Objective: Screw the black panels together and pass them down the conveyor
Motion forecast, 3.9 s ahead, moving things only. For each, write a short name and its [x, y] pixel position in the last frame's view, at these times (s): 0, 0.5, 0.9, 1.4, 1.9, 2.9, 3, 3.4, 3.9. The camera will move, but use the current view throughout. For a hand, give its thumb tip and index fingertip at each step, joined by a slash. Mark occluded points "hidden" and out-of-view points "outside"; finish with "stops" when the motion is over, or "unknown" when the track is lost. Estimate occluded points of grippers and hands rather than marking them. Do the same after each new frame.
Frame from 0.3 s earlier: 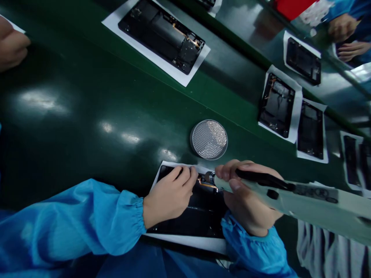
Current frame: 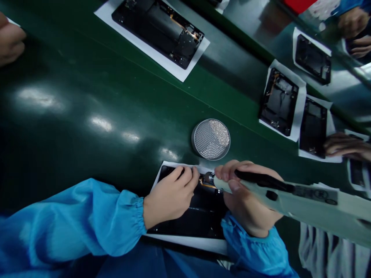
pale green electric screwdriver: [296, 202] [295, 202] [291, 207] [294, 196] [302, 193] [285, 194] [278, 195] [289, 202] [290, 200]
left hand: [195, 193]/[194, 179] [194, 192]/[192, 181] [199, 194]/[197, 177] [186, 203]/[188, 182] [193, 208]/[195, 185] [192, 205]/[193, 180] [193, 197]/[194, 175] [196, 197]/[198, 176] [197, 196]/[199, 177]
right hand: [230, 180]/[242, 170] [229, 179]/[241, 170] [221, 181]/[230, 177] [238, 167]/[256, 159] [229, 167]/[246, 158] [236, 171]/[254, 161] [231, 176]/[250, 167] [226, 178]/[237, 167] [225, 178]/[237, 167]

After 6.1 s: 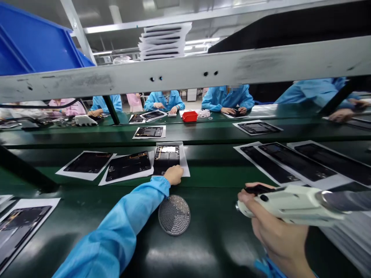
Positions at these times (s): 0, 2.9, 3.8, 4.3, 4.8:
pale green electric screwdriver: hidden [216, 207] [194, 207] [198, 225] [202, 220]
black panel on white sheet: [168, 158] hidden outside stops

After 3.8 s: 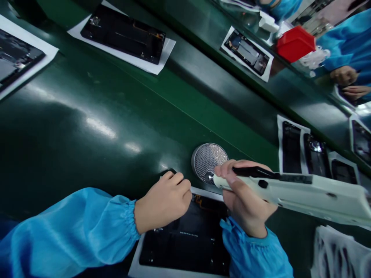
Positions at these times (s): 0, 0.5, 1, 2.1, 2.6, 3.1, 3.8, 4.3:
pale green electric screwdriver: [293, 192] [317, 233] [323, 229] [272, 220] [269, 222] [300, 175] [292, 172] [302, 179]
left hand: [186, 191]/[183, 195] [192, 193]/[188, 196] [197, 194]/[194, 192] [193, 202]/[190, 198] [194, 201]/[191, 197] [194, 206]/[200, 195] [200, 218]/[200, 195] [199, 217]/[199, 195]
right hand: [228, 172]/[238, 167] [258, 200]/[279, 186] [276, 211]/[281, 185] [226, 199]/[235, 189] [221, 202]/[228, 194] [248, 160]/[260, 152] [241, 156]/[250, 151] [251, 163]/[262, 154]

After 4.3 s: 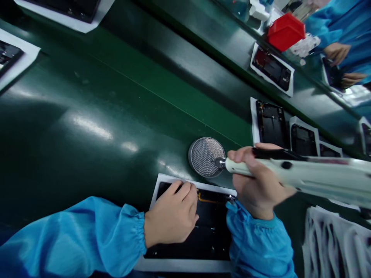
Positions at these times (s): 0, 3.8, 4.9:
pale green electric screwdriver: [301, 175] outside [304, 221]
black panel on white sheet: [271, 126] [234, 268] [204, 267]
left hand: [201, 215]/[198, 193] [168, 198]/[174, 196] [192, 201]/[189, 204]
right hand: [249, 160]/[260, 150] outside [234, 192]/[247, 187]

